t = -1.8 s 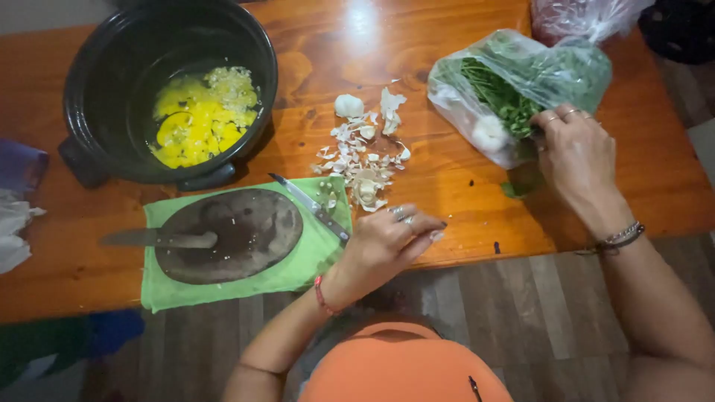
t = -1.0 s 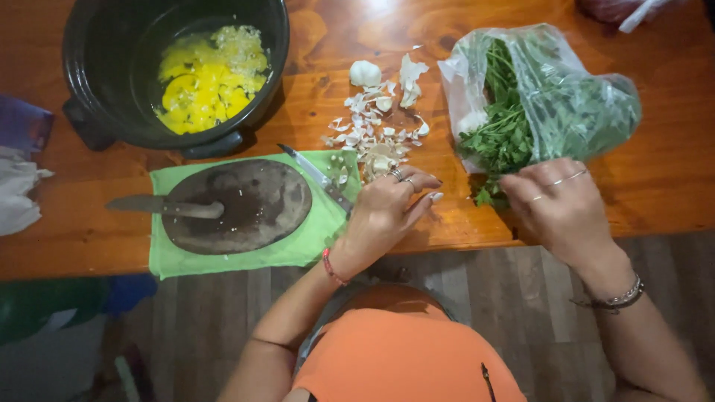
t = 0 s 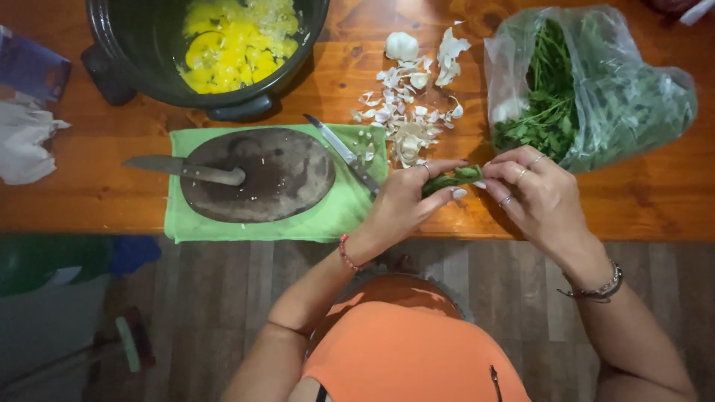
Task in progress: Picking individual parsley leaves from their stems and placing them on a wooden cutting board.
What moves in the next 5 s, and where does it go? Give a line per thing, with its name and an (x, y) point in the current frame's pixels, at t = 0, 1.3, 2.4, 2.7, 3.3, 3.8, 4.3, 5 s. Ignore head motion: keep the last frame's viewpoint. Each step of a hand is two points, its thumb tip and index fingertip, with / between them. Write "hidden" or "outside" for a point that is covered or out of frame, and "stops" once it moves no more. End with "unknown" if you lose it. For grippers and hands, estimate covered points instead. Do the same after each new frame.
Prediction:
small parsley sprig: (454, 179) (533, 183) (471, 203) (471, 208) (498, 203) (452, 219) (482, 232) hidden
left hand: (459, 190)/(464, 162) (465, 221)/(472, 207) (464, 197)/(475, 195) (471, 190)/(478, 201) (473, 211)/(480, 198) (474, 222)/(465, 235) (482, 209)/(489, 212) (483, 208)/(484, 206)
right hand: (487, 178)/(487, 174) (523, 183)/(532, 178) (491, 214)/(497, 206) (494, 214)/(494, 209) (516, 201)/(517, 201) (572, 175)/(589, 176) (490, 234)/(493, 237) (498, 219)/(490, 199)

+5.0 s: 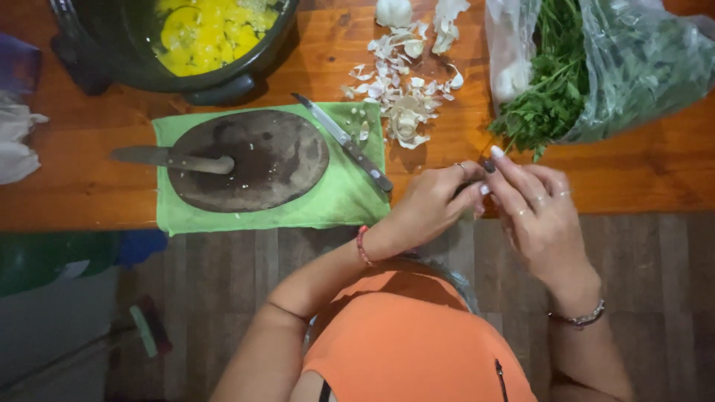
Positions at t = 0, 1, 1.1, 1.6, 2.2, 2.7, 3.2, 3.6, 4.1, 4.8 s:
clear plastic bag: (609, 61) (609, 61) (609, 61) (609, 61) (609, 61) (609, 61) (609, 61) (607, 41) (618, 36) (612, 37)
large bunch of parsley: (547, 89) (547, 89) (547, 89) (547, 89) (547, 89) (547, 89) (547, 89) (547, 89) (546, 63) (539, 62)
left hand: (486, 186)/(488, 183) (473, 187)/(490, 180) (440, 185)/(447, 169) (285, 163)/(268, 145) (267, 162)/(260, 160) (270, 168)/(265, 164) (270, 148)/(260, 128) (501, 139)/(506, 130) (558, 129)/(569, 101) (554, 138)/(571, 102)
right hand: (503, 196)/(494, 176) (528, 146)/(549, 131) (542, 142)/(540, 162) (476, 177)/(478, 166) (480, 201)/(481, 190) (527, 182)/(525, 174) (579, 139)/(602, 134) (578, 127)/(582, 139) (586, 125)/(590, 131) (597, 124)/(600, 128)

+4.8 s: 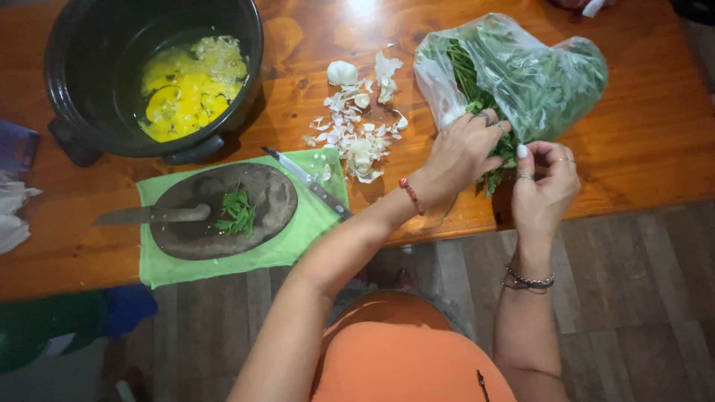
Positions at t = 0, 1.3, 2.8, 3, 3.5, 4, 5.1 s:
clear plastic bag: (516, 80) (527, 65) (516, 69) stops
large bunch of parsley: (475, 103) (499, 96) (522, 103) stops
leafy parsley sprig: hidden hidden (485, 134) (492, 136) (533, 133) (514, 127) (563, 135)
left hand: (496, 164)/(502, 133) (510, 115)/(508, 98) (484, 175)/(483, 173) (491, 176)/(490, 165) (511, 175)/(508, 164) (503, 163)/(497, 161) (531, 166)/(532, 159)
right hand: (524, 149)/(527, 152) (608, 99)/(599, 108) (509, 160)/(518, 151) (508, 164)/(518, 166) (532, 170)/(541, 168) (514, 173)/(530, 158) (553, 155)/(561, 163)

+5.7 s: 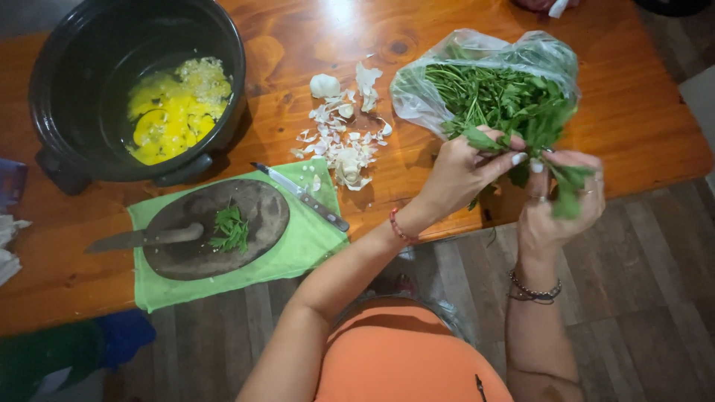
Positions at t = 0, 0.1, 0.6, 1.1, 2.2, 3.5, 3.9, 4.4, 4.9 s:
leafy parsley sprig: (534, 151) (542, 148) (541, 140) (516, 135) (509, 141) (463, 141) (454, 130) (454, 132) (441, 135)
left hand: (520, 159)/(521, 148) (520, 164)/(516, 150) (518, 161)/(517, 152) (513, 162)/(511, 148) (499, 158)/(502, 154) (452, 141)/(450, 149) (453, 150)/(456, 145) (460, 154)/(457, 144) (454, 155)/(449, 147)
right hand: (538, 157)/(548, 155) (542, 153)/(556, 153) (542, 151)/(558, 146) (531, 154)/(536, 156) (521, 164)/(519, 154) (482, 162)/(483, 163) (470, 145)/(479, 146) (467, 153)/(476, 149) (454, 162)/(458, 155)

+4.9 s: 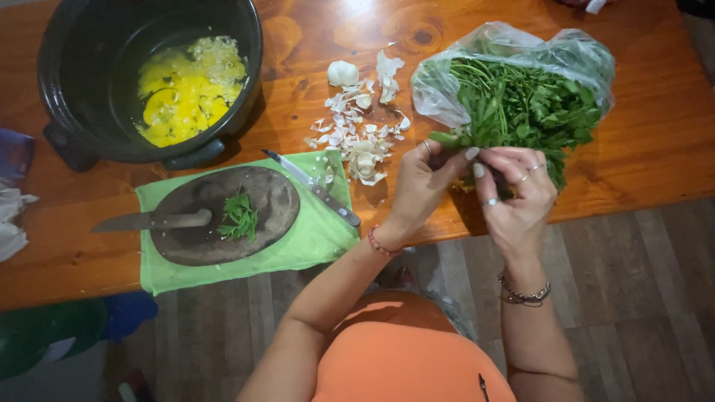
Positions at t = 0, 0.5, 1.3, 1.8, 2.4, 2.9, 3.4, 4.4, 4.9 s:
leafy parsley sprig: (464, 134) (458, 131) hidden hidden hidden (460, 198) (393, 194) (250, 186) (246, 189)
left hand: (475, 155)/(469, 147) (475, 153)/(472, 150) (467, 164)/(463, 153) (460, 178)/(445, 177) (454, 179)/(457, 190) (473, 166)/(477, 181) (304, 181)/(296, 183) (237, 198)/(215, 197) (213, 194)/(203, 199)
right hand: (475, 163)/(480, 157) (472, 164)/(478, 155) (469, 172)/(466, 171) (469, 178)/(478, 173) (468, 176)/(468, 172) (487, 173)/(485, 178) (498, 182)/(490, 174) (470, 183)/(464, 167) unknown

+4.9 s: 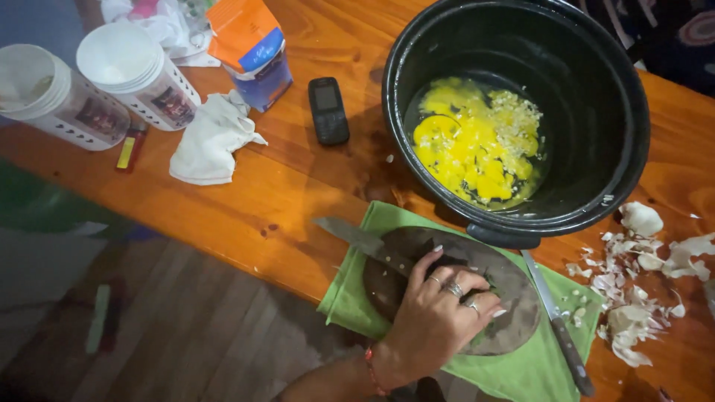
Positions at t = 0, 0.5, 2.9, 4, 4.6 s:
leafy parsley sprig: (480, 285) (482, 312) (475, 300) stops
left hand: (503, 306)/(490, 305) (501, 306)/(501, 305) outside outside outside

